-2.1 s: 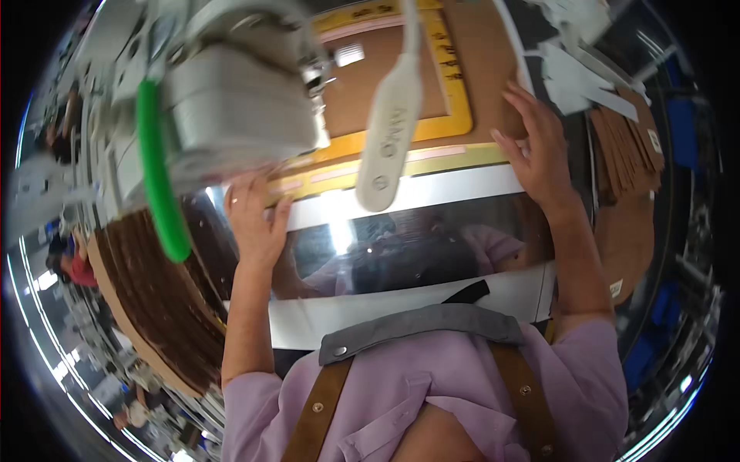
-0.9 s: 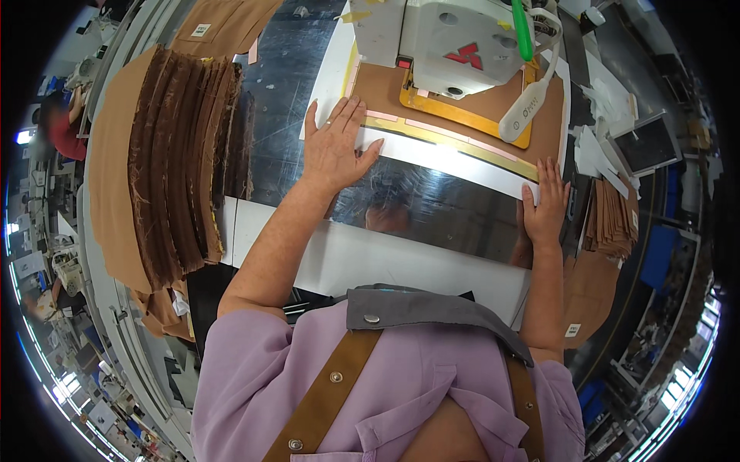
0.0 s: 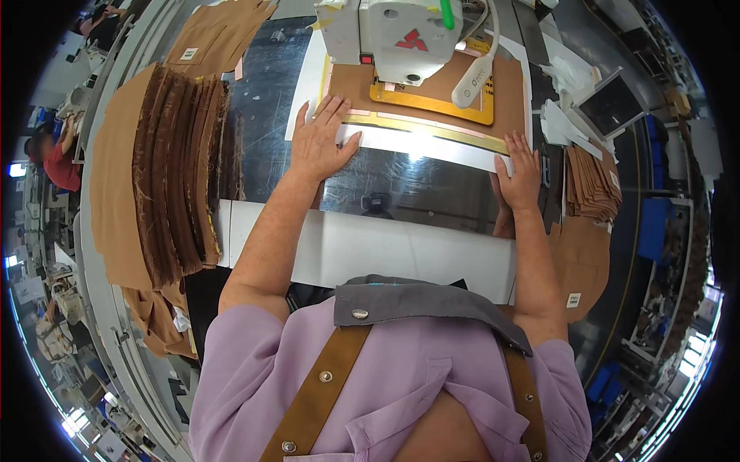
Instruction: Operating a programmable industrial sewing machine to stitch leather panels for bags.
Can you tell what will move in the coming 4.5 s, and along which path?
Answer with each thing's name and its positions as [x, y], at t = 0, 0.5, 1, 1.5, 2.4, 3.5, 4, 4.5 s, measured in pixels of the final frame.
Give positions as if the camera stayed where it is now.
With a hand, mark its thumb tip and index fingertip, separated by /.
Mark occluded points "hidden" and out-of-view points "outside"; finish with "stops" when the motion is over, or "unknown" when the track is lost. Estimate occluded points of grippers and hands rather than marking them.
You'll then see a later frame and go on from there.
small brown pocket piece with white BIMBA Y LOLA label: hidden hidden hidden hidden [614, 200] [489, 164] [452, 195] [452, 178]
yellow-framed sewing template with brown panel: [430, 83] [425, 77] [423, 75] [421, 77] [408, 75] [442, 84] stops
left hand: [356, 133]/[344, 100] [342, 131]/[333, 93] [333, 133]/[328, 99] [327, 134]/[320, 101] [318, 123]/[308, 95] [458, 159]/[459, 161] [424, 164]/[419, 138] [424, 130]/[421, 128]
right hand: [497, 158]/[507, 135] [494, 153]/[510, 133] [491, 156]/[509, 138] [490, 155]/[509, 137] [581, 160]/[590, 158] [474, 190]/[483, 189] [454, 154]/[452, 152] [436, 132]/[438, 132]

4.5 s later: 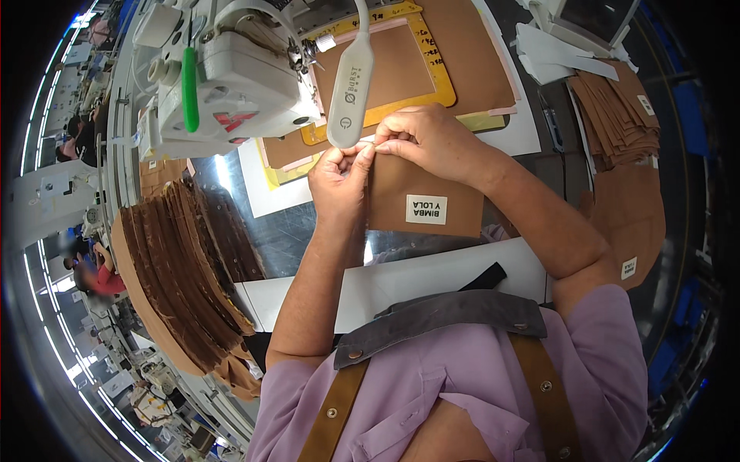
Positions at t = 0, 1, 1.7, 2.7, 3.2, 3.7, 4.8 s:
small brown pocket piece with white BIMBA Y LOLA label: [425, 191] [382, 103] [376, 86] [375, 82] [377, 78] [373, 82] [362, 90]
left hand: [370, 149]/[368, 145] [296, 101]/[299, 85] [294, 84]/[295, 68] [296, 71]/[296, 59] [300, 72]/[294, 67] [305, 68]/[295, 64] [292, 130]/[285, 122]
right hand: [381, 148]/[386, 143] [327, 69]/[323, 65] [404, 34]/[412, 35] [410, 30]/[411, 31] [405, 34]/[410, 27] [389, 41]/[389, 29] [323, 103]/[314, 64]

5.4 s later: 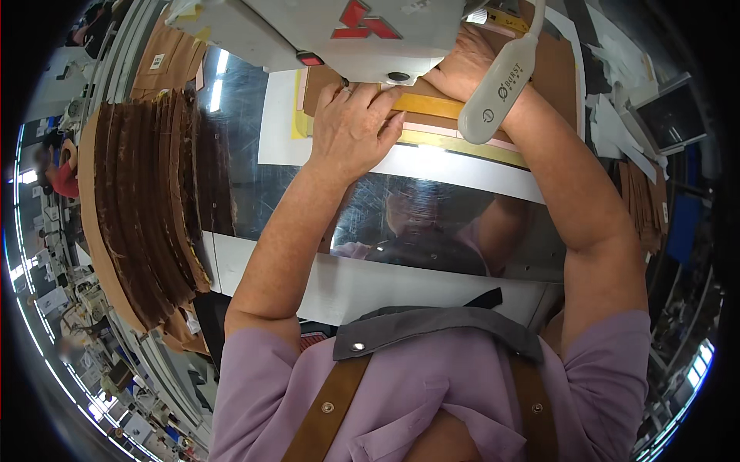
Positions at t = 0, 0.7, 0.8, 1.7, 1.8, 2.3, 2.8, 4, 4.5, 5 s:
small brown pocket piece with white BIMBA Y LOLA label: [430, 83] [424, 86] [421, 86] [445, 80] [442, 78] [440, 79] hidden [442, 108] [443, 134] [442, 140]
yellow-framed sewing template with brown panel: [428, 81] [424, 86] [421, 86] [443, 77] [442, 76] [439, 76] [439, 73] [439, 106] [438, 131] [436, 136]
left hand: [399, 118]/[397, 90] [394, 115]/[394, 92] [393, 115]/[392, 91] [414, 124]/[399, 91] [423, 127]/[407, 91] [428, 133]/[408, 94] [429, 131]/[408, 84] [420, 198]/[413, 145] [408, 229]/[409, 176] [398, 182]/[403, 156]
right hand: [404, 65]/[410, 24] [407, 62]/[408, 27] [406, 61]/[404, 26] [412, 70]/[415, 44] [411, 70]/[416, 43] [409, 73]/[419, 41] [405, 71]/[421, 38] [416, 96]/[420, 74] [413, 131]/[408, 96] [410, 136]/[405, 99]

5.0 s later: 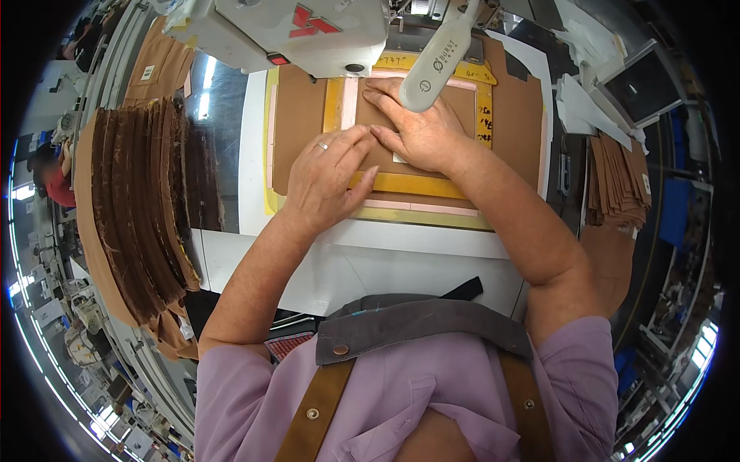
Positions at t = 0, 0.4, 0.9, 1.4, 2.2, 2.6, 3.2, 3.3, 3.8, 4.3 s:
left hand: [369, 169]/[371, 143] [363, 126]/[364, 95] [361, 128]/[363, 96] [386, 137]/[381, 94] [381, 131]/[375, 91] [371, 130]/[372, 89] [384, 136]/[391, 95] [389, 138]/[397, 97] [402, 145]/[403, 97] [401, 145]/[403, 99]
right hand: [380, 127]/[373, 93] [376, 130]/[370, 94] [427, 136]/[438, 103] [407, 136]/[420, 101] [384, 131]/[394, 98] [424, 138]/[451, 101] [414, 145]/[441, 100] [416, 146]/[435, 101] [410, 161]/[423, 116] [408, 161]/[424, 111]

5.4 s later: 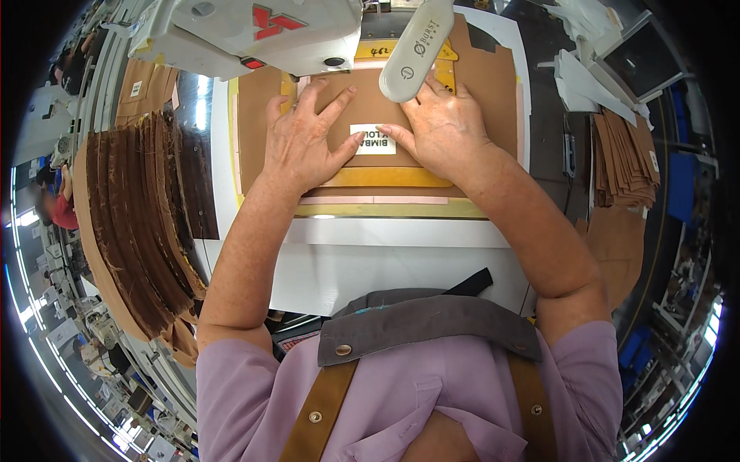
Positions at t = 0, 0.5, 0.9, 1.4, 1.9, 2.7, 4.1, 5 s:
small brown pocket piece with white BIMBA Y LOLA label: [371, 118] [339, 116] [315, 120] [302, 122] [292, 128] stops
yellow-framed sewing template with brown panel: [371, 118] [339, 116] [317, 119] [304, 122] [293, 128] stops
left hand: [356, 134]/[350, 92] [320, 135]/[302, 90] [299, 136]/[282, 96] [293, 121]/[281, 92] [344, 104]/[351, 83] [350, 129]/[351, 97] [349, 127]/[355, 86] [347, 127]/[353, 98]
right hand: [383, 127]/[402, 82] [360, 128]/[370, 81] [345, 129]/[354, 84] [334, 132]/[337, 91] [365, 133]/[362, 108] [389, 63]/[412, 65] [376, 167]/[362, 155] [365, 180]/[360, 166]

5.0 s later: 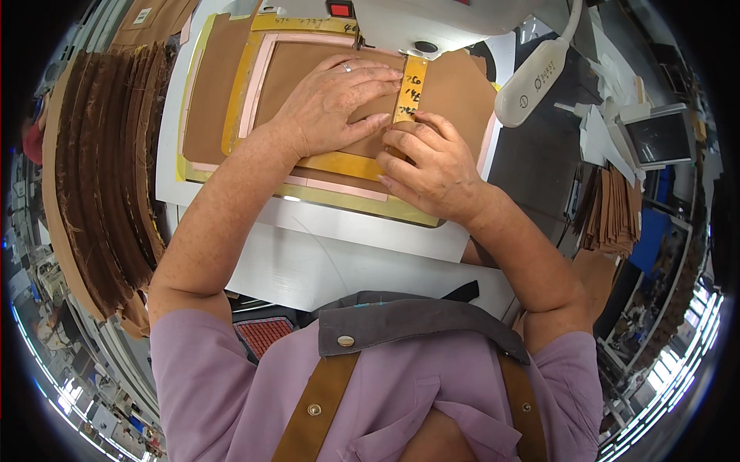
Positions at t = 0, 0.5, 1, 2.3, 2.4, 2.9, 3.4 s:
small brown pocket piece with white BIMBA Y LOLA label: [324, 102] [327, 98] [326, 94] [345, 44] stops
yellow-framed sewing template with brown panel: [321, 102] [324, 98] [323, 94] [341, 43] [342, 40] [340, 43] [347, 45]
left hand: [379, 115]/[395, 86] [378, 116]/[394, 86] [378, 116]/[401, 80] [374, 87]/[384, 62] [372, 83]/[381, 56] [328, 121]/[325, 71] [291, 148]/[278, 109]
right hand: [386, 177]/[389, 161] [384, 176]/[389, 163] [384, 169]/[386, 153] [414, 96]/[417, 78] [417, 90]/[420, 72] [414, 98]/[415, 70] [422, 105]/[426, 74]

